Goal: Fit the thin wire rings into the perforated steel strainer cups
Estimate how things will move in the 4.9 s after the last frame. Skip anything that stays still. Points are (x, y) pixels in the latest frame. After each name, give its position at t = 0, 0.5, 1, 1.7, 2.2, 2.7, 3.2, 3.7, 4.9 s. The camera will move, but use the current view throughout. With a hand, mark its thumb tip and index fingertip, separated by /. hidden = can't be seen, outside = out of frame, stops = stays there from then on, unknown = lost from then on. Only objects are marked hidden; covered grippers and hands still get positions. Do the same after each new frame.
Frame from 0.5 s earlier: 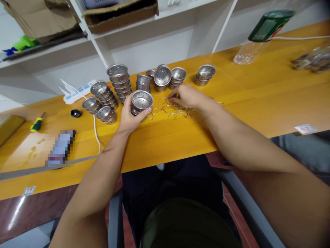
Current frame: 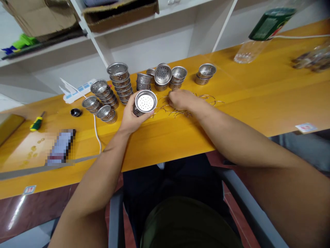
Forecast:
perforated steel strainer cup: (145, 103) (143, 104) (149, 106) (146, 108) (152, 108) (148, 109) (148, 108) (142, 102) (209, 65)
thin wire ring: hidden (164, 99) (155, 97) (154, 106) (153, 104) (150, 107) (150, 106) (148, 103) hidden
left hand: (155, 114)/(142, 92) (156, 117)/(141, 94) (160, 115)/(148, 100) (159, 110)/(149, 105) (163, 114)/(153, 106) (160, 113)/(151, 106) (159, 113)/(150, 106) (155, 110)/(142, 94) (155, 112)/(136, 92)
right hand: (170, 102)/(171, 103) (169, 101)/(164, 99) (148, 100)/(150, 101) (152, 107)/(154, 105) (150, 106)/(157, 102) (147, 111)/(157, 106) (147, 111)/(157, 107) (152, 108)/(148, 105) (188, 77)/(187, 81)

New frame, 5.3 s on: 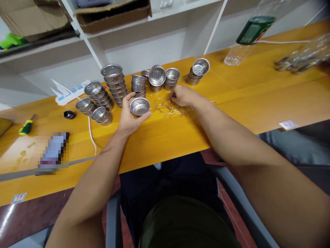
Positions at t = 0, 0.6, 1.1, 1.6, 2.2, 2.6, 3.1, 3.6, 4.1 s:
perforated steel strainer cup: (140, 107) (138, 108) (138, 103) (145, 108) (145, 109) (145, 110) (145, 110) (147, 110) (142, 109)
thin wire ring: hidden (169, 95) (162, 88) (150, 100) (148, 101) (148, 102) (148, 102) (149, 103) (147, 108)
left hand: (153, 114)/(135, 94) (151, 116)/(136, 98) (148, 115)/(135, 94) (153, 118)/(142, 99) (158, 122)/(144, 101) (159, 120)/(143, 103) (159, 119)/(143, 103) (161, 120)/(147, 103) (155, 117)/(144, 103)
right hand: (173, 100)/(172, 102) (168, 99)/(168, 95) (159, 88)/(162, 87) (146, 101)/(149, 100) (146, 102)/(149, 102) (142, 103)/(148, 102) (143, 104)/(148, 102) (148, 106)/(148, 103) (147, 113)/(150, 107)

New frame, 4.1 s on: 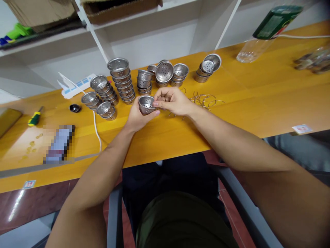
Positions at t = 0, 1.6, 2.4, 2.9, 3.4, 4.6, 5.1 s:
perforated steel strainer cup: (147, 105) (228, 43) (214, 61) stops
perforated steel strainer cup: (180, 71) (180, 71) (180, 71) (190, 59) (210, 35) (148, 102) (144, 104)
left hand: (159, 114)/(148, 99) (154, 108)/(142, 90) (154, 108)/(143, 92) (153, 108)/(144, 92) (153, 108)/(145, 92) (155, 115)/(146, 90) (156, 116)/(142, 92)
right hand: (152, 109)/(155, 103) (213, 56)/(218, 47) (202, 69)/(212, 58) unknown

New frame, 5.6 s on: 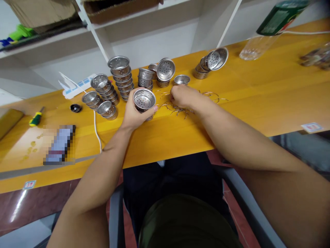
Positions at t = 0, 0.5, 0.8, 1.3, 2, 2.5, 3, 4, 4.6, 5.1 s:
perforated steel strainer cup: hidden (150, 117) (150, 117) (152, 118) hidden hidden hidden (153, 118) (152, 117) (146, 111)
thin wire ring: hidden (168, 94) (159, 87) (156, 91) (154, 91) (154, 91) (153, 89) (152, 103) hidden hidden
left hand: (156, 110)/(143, 89) (155, 109)/(144, 90) (158, 110)/(145, 91) (157, 110)/(146, 90) (160, 110)/(147, 90) (161, 109)/(148, 92) (163, 116)/(148, 92) (157, 109)/(150, 95) (162, 110)/(147, 89) (136, 88)/(152, 97)
right hand: (175, 99)/(172, 97) (173, 96)/(167, 93) (158, 86)/(158, 88) (156, 93)/(153, 95) (157, 92)/(152, 93) (154, 90)/(151, 93) (152, 94)/(152, 90) (149, 108)/(153, 103) (147, 112)/(147, 104) unknown

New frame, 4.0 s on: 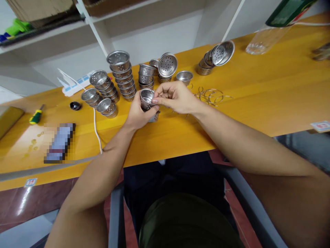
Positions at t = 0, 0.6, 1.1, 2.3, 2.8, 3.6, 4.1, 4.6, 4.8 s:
perforated steel strainer cup: (147, 99) (148, 95) hidden hidden hidden (228, 77) stops
perforated steel strainer cup: (153, 116) (152, 115) (146, 108) (153, 101) (155, 104) (149, 99) (146, 98) stops
thin wire ring: hidden hidden hidden (201, 92) (170, 83) (157, 87) (151, 87) (150, 88) (149, 91)
left hand: (158, 106)/(150, 92) (163, 107)/(148, 86) (136, 85)/(152, 94) (163, 111)/(153, 91) (166, 115)/(160, 95) (161, 109)/(150, 89) (157, 111)/(147, 88) (161, 110)/(148, 89) (160, 106)/(148, 91)
right hand: (150, 106)/(154, 100) (147, 110)/(147, 101) unknown

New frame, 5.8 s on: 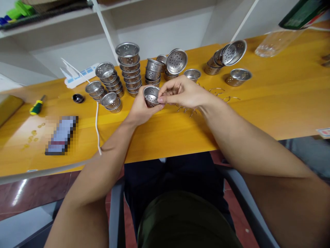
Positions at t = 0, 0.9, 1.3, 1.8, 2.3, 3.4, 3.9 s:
perforated steel strainer cup: (152, 96) (149, 92) (157, 88) (180, 74) (196, 64) stops
perforated steel strainer cup: (177, 61) (177, 61) (177, 61) (177, 61) (177, 61) hidden (175, 69)
perforated steel strainer cup: hidden hidden hidden hidden hidden (159, 87) (154, 94)
thin wire ring: (157, 99) (155, 91) hidden hidden hidden hidden hidden
left hand: (165, 107)/(153, 88) (163, 100)/(149, 81) (164, 106)/(149, 77) (159, 101)/(150, 80) (157, 103)/(154, 88) (164, 106)/(150, 79) (163, 108)/(151, 81)
right hand: (153, 107)/(158, 100) (151, 98)/(153, 91) (154, 101)/(154, 74) unknown

